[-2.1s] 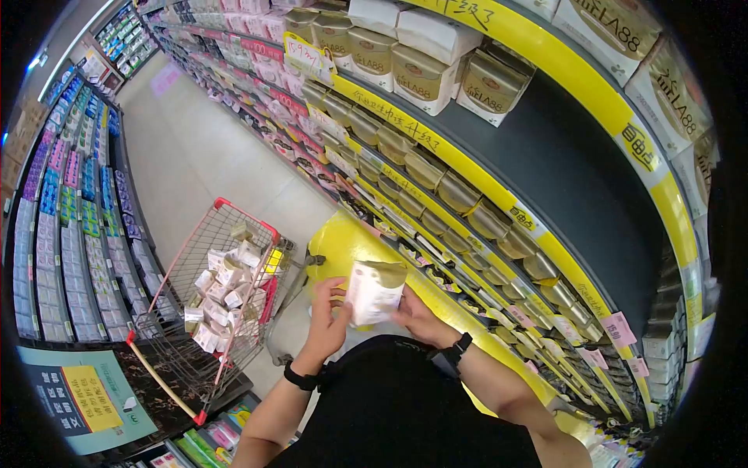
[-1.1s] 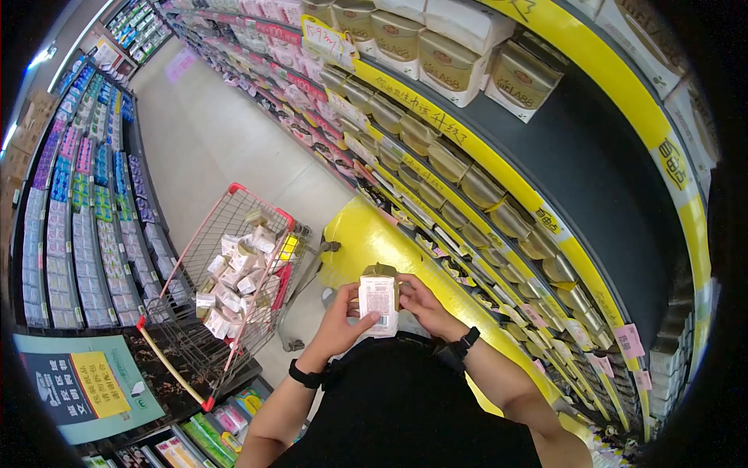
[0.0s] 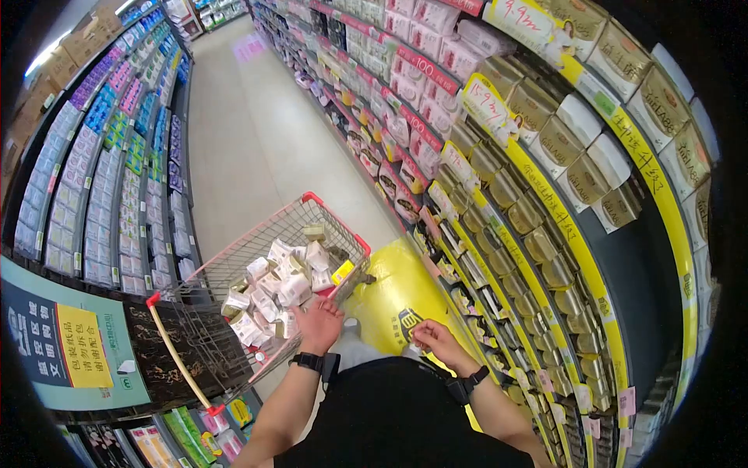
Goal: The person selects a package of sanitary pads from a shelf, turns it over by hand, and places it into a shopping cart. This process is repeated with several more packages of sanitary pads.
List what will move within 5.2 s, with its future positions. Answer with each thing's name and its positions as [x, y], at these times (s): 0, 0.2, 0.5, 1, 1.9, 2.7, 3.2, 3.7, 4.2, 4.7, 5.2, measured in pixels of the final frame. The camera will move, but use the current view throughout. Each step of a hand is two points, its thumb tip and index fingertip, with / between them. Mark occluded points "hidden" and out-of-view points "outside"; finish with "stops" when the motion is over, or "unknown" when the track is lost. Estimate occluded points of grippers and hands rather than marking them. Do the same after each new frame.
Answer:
gold and white sanitary pad pack: [617, 208] [617, 208] [617, 208] [619, 209] hidden hidden [377, 321] [347, 297] [351, 286] [355, 284] [313, 278]
left hand: [288, 301]/[321, 300] [298, 279]/[328, 283] [308, 261]/[321, 272] [323, 252]/[325, 261] unknown
right hand: [415, 334]/[412, 334] [405, 326]/[406, 321] [438, 296]/[443, 292] [608, 232]/[636, 209] unknown

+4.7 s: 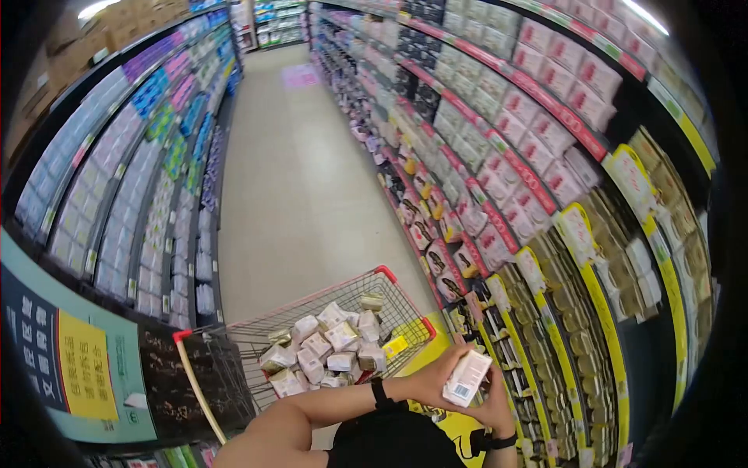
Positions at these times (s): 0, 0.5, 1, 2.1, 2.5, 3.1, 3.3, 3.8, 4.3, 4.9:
gold and white sanitary pad pack: [467, 378] [426, 370] [337, 352] hidden hidden hidden hidden hidden hidden hidden
gold and white sanitary pad pack: [649, 313] [649, 313] [649, 313] hidden hidden [586, 413] [587, 416] [569, 415] [542, 416] [519, 420]
left hand: [463, 410]/[474, 345] [423, 396]/[435, 349] [338, 350]/[338, 355] unknown
right hand: [452, 408]/[482, 361] [477, 396]/[459, 367] [457, 400]/[448, 380] unknown

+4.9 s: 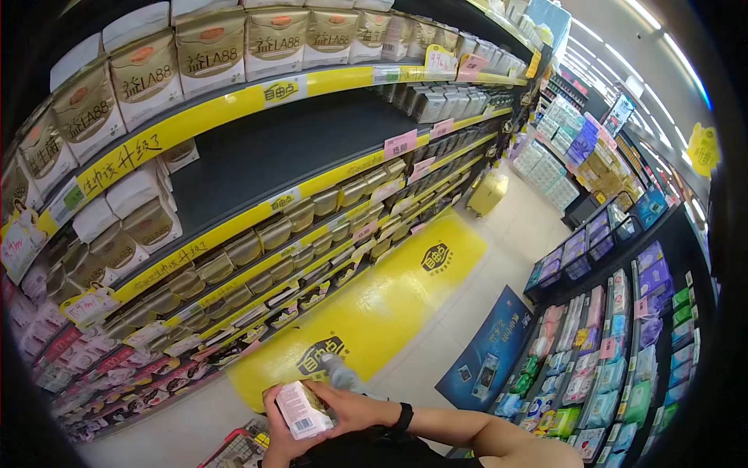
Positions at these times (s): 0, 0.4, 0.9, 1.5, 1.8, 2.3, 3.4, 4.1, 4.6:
gold and white sanitary pad pack: [304, 411] [297, 409] [303, 384] [346, 346] [340, 375] [370, 362] outside hidden hidden
left hand: [330, 433]/[281, 387] [329, 429]/[278, 387] [346, 400]/[294, 363] [366, 381]/[317, 361] [379, 400]/[309, 392] [396, 367]/[334, 359] outside outside outside
right hand: [325, 434]/[305, 379] [323, 432]/[304, 378] [345, 405]/[307, 351] [372, 372]/[328, 328] [371, 382]/[319, 351] [386, 376]/[335, 357] [369, 420]/[346, 417] [209, 230]/[214, 226] [185, 151]/[174, 126]

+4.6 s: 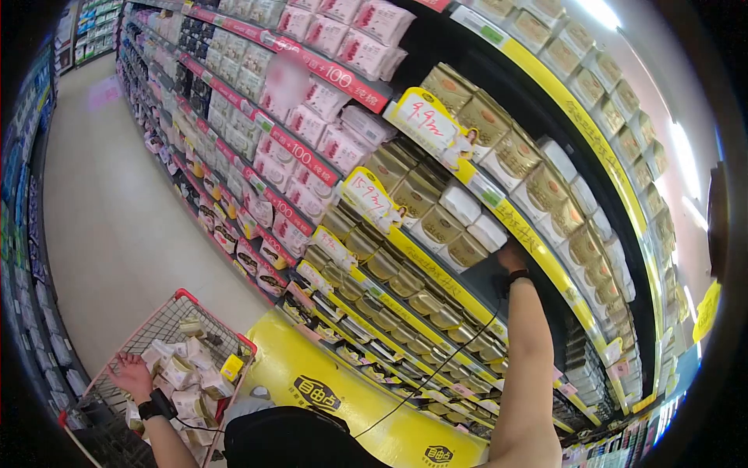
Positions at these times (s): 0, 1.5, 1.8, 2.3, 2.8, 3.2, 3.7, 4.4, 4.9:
gold and white sanitary pad pack: hidden [427, 401] [424, 380] [415, 394] [425, 397] [434, 403] stops
left hand: [107, 362]/[116, 354] [435, 433]/[457, 366] [442, 414]/[441, 353] [427, 417]/[431, 362] [430, 420]/[442, 372] [434, 431]/[450, 377] [431, 428]/[442, 375] [432, 431]/[443, 378] [428, 438]/[439, 379]
right hand: [497, 243]/[507, 225] [450, 405]/[452, 383] [430, 409]/[444, 369] [405, 415]/[419, 363] [406, 421]/[427, 371] [408, 419]/[424, 378] [411, 416]/[421, 379] [406, 420]/[432, 374] [401, 421]/[420, 379]

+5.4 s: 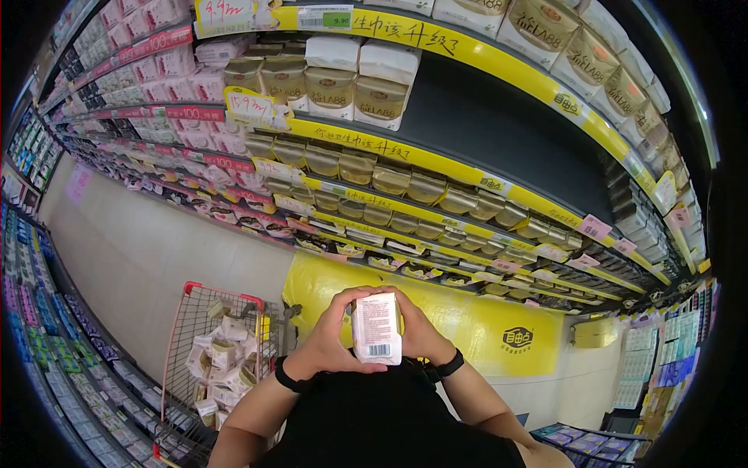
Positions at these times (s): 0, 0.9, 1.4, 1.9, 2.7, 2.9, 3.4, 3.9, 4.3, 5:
gold and white sanitary pad pack: [378, 329] [374, 333] [370, 330] [368, 326] [275, 343] [217, 354] [171, 375] hidden hidden hidden
right hand: [373, 348]/[379, 289] [370, 342]/[377, 288] [367, 343]/[371, 291] [367, 345]/[371, 292] [351, 349]/[338, 324] [340, 356]/[330, 339] [322, 371]/[313, 349] [310, 354]/[305, 333] [342, 267]/[346, 255] [416, 72]/[427, 83]

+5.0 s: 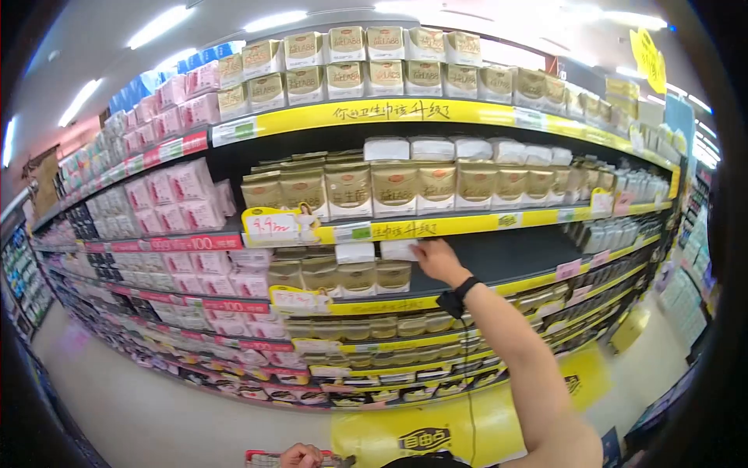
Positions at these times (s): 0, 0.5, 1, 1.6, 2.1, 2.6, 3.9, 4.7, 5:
gold and white sanitary pad pack: [400, 250] [420, 353] [448, 393] [478, 409] [470, 407] [465, 411] [465, 417] [440, 427] [414, 450]
left hand: [310, 453]/[318, 458] [375, 426]/[370, 407] [464, 405]/[438, 389] [494, 425]/[476, 382] [488, 421]/[468, 382] [483, 426]/[464, 383] [486, 426]/[471, 392] [454, 440]/[427, 407] [418, 463]/[398, 439]
right hand: [412, 249]/[419, 252] [437, 375]/[437, 369] [469, 410]/[466, 387] [484, 402]/[461, 396] [470, 436]/[461, 385] [463, 433]/[457, 392] [460, 438]/[456, 397] [453, 448]/[434, 410] [430, 449]/[410, 428]

